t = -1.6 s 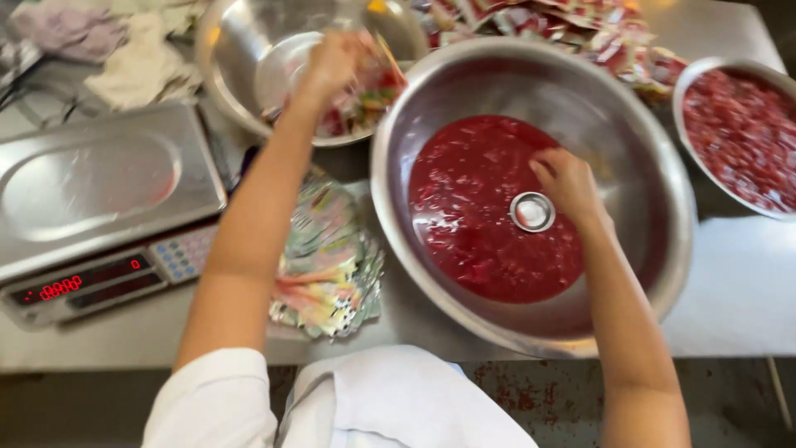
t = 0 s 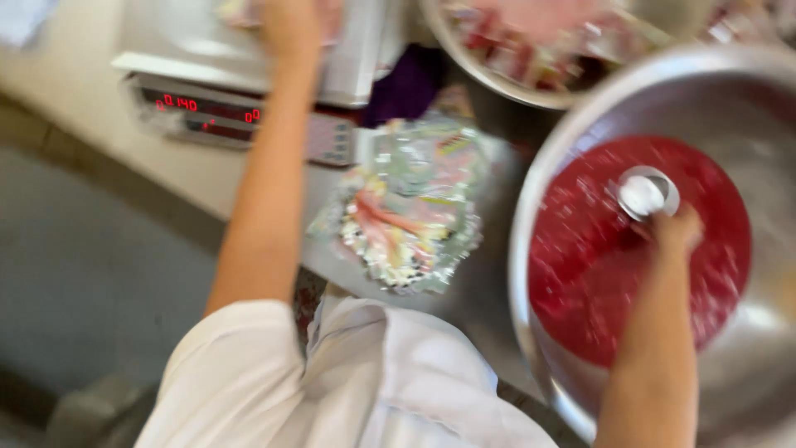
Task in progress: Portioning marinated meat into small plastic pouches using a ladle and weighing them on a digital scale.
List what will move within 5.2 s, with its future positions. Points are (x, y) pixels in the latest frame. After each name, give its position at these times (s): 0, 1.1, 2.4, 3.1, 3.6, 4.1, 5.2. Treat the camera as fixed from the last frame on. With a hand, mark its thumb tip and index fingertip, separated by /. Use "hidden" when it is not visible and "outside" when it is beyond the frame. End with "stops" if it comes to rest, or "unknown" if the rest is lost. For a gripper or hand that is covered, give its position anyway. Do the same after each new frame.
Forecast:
small round metal scoop cup: (647, 194) (623, 195) (688, 184) (643, 237) stops
printed plastic pouch with meat: hidden (657, 183) (609, 182) (670, 163) outside outside outside
right hand: (653, 215)/(669, 201) (636, 217)/(638, 206) (726, 222)/(734, 201) (723, 203)/(719, 192) outside outside (285, 14)/outside

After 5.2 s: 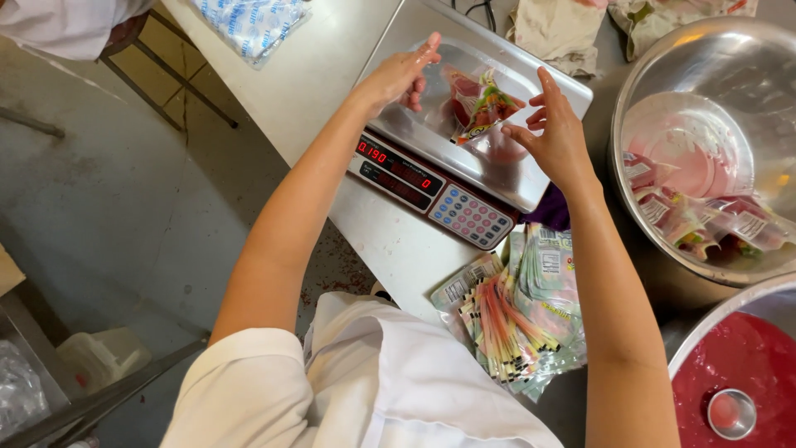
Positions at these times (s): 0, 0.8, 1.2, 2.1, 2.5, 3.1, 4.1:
small round metal scoop cup: (730, 413) (730, 413) (730, 413) (730, 413) (732, 408) (751, 369) outside
printed plastic pouch with meat: (479, 105) (475, 102) (466, 101) (564, 130) outside (730, 358) (789, 378)
left hand: (436, 37)/(441, 57) (467, 69)/(481, 54) (473, 60)/(458, 73) (555, 93)/(564, 94) outside (785, 350)/(773, 344) outside
right hand: (505, 130)/(541, 68) (491, 110)/(494, 84) (488, 116)/(482, 111) (574, 186)/(561, 184) (740, 395)/(766, 401) (765, 376)/(770, 371) outside

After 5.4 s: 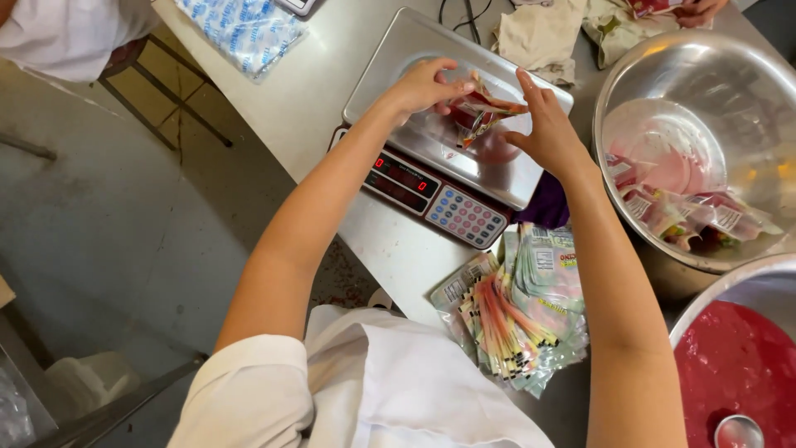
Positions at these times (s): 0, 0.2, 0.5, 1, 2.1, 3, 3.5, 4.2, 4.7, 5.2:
printed plastic pouch with meat: (479, 112) (479, 111) (479, 111) (688, 117) (707, 179) (707, 179) (707, 179) (707, 179) (707, 179) hidden
printed plastic pouch: hidden hidden hidden hidden (613, 234) (599, 205) (632, 279) outside outside outside
empty printed plastic pouch: hidden hidden hidden hidden hidden (613, 231) (611, 248) stops
left hand: (472, 87)/(457, 66) (461, 68)/(446, 67) (442, 47)/(436, 67) (586, 227)/(590, 219) (583, 237)/(582, 234) (587, 220)/(585, 216) (616, 261)/(605, 263) outside outside outside
right hand: (506, 138)/(518, 72) (505, 136)/(522, 69) (486, 126)/(500, 79) (718, 98)/(718, 104) (620, 246)/(606, 253) (631, 265)/(642, 267) (658, 292)/(653, 299) outside (693, 337)/(734, 339) (629, 372)/(626, 353)

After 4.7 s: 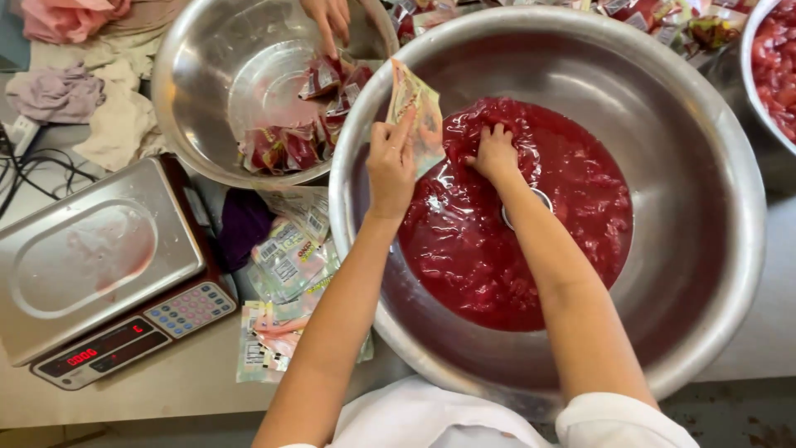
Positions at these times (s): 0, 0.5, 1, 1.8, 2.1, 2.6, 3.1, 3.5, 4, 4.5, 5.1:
printed plastic pouch: (417, 118) (428, 125) (413, 126) (416, 129) (429, 143) (437, 156) (428, 150) (428, 167) (404, 171) (133, 227) (79, 264)
left hand: (409, 136)/(415, 111) (422, 137)/(433, 115) (406, 128)/(410, 106) (411, 133)/(418, 113) (426, 136)/(432, 124) (429, 146)/(440, 149) (423, 137)/(429, 127) (424, 132)/(429, 126) (380, 131)/(392, 125) (82, 207)/(85, 206) (160, 208)/(132, 196)
right hand: (463, 165)/(485, 134) (440, 245)/(426, 235) (463, 216)/(466, 207) (445, 217)/(440, 204) (475, 205)/(472, 187) (492, 119)/(486, 113) (439, 115)/(440, 109) (435, 162)/(422, 149) (506, 164)/(501, 167) (588, 213)/(596, 200) (448, 199)/(441, 179)

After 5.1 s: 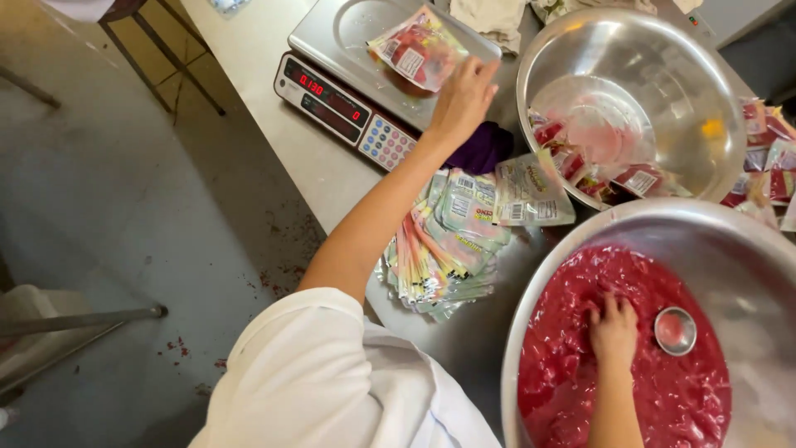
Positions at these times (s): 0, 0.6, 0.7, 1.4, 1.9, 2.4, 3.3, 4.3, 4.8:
printed plastic pouch: (418, 50) (414, 47) (425, 50) (526, 52) (704, 242) (689, 285) (674, 290) (637, 298) (648, 300)
left hand: (492, 86)/(498, 62) (437, 39)/(435, 31) (433, 38)/(432, 26) (525, 10)/(537, 15) (709, 194)/(716, 201) (703, 255)/(705, 259) (691, 265)/(691, 268) (651, 278)/(647, 283) (668, 277)/(654, 283)
right hand: (593, 309)/(606, 293) (677, 395)/(682, 389) (686, 394)/(692, 379) (681, 389)/(679, 381) (623, 294)/(633, 283) (598, 292)/(596, 283) (615, 287)/(623, 278) (729, 333)/(738, 323) (728, 330)/(731, 314)

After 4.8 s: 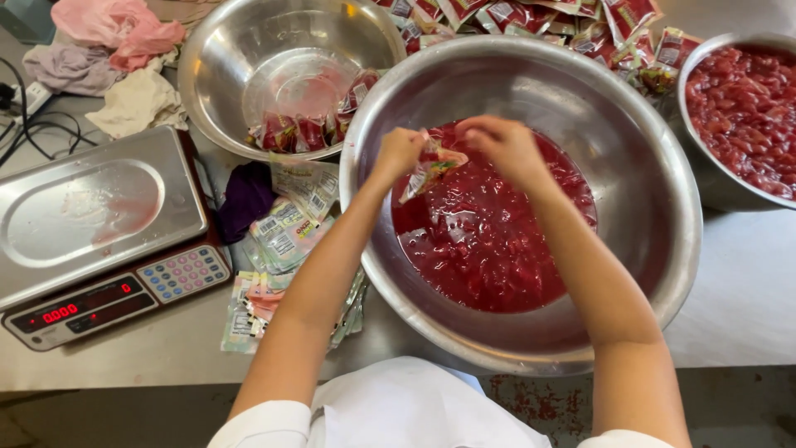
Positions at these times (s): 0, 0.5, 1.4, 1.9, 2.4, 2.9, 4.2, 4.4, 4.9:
small round metal scoop cup: (520, 160) (520, 160) (450, 151) (424, 183) (445, 189) (481, 199) (538, 201) (536, 188) (514, 153)
printed plastic pouch: (429, 168) (107, 154) (62, 215) (75, 199) (139, 136) (397, 105) (462, 169) (463, 170) (466, 176)
left hand: (426, 139)/(428, 150) (71, 132)/(88, 130) (87, 189)/(38, 167) (38, 178)/(64, 184) (86, 87)/(91, 107) (391, 59)/(398, 68) (461, 138)/(461, 142) (461, 139)/(462, 145) (463, 147)/(461, 160)
right hand: (467, 139)/(458, 128) (540, 159)/(547, 156) (477, 147)/(481, 145) (443, 187)/(447, 184) (461, 194)/(464, 189) (497, 202)/(500, 200) (551, 211)/(551, 204) (555, 195)/(555, 190) (538, 159)/(536, 156)

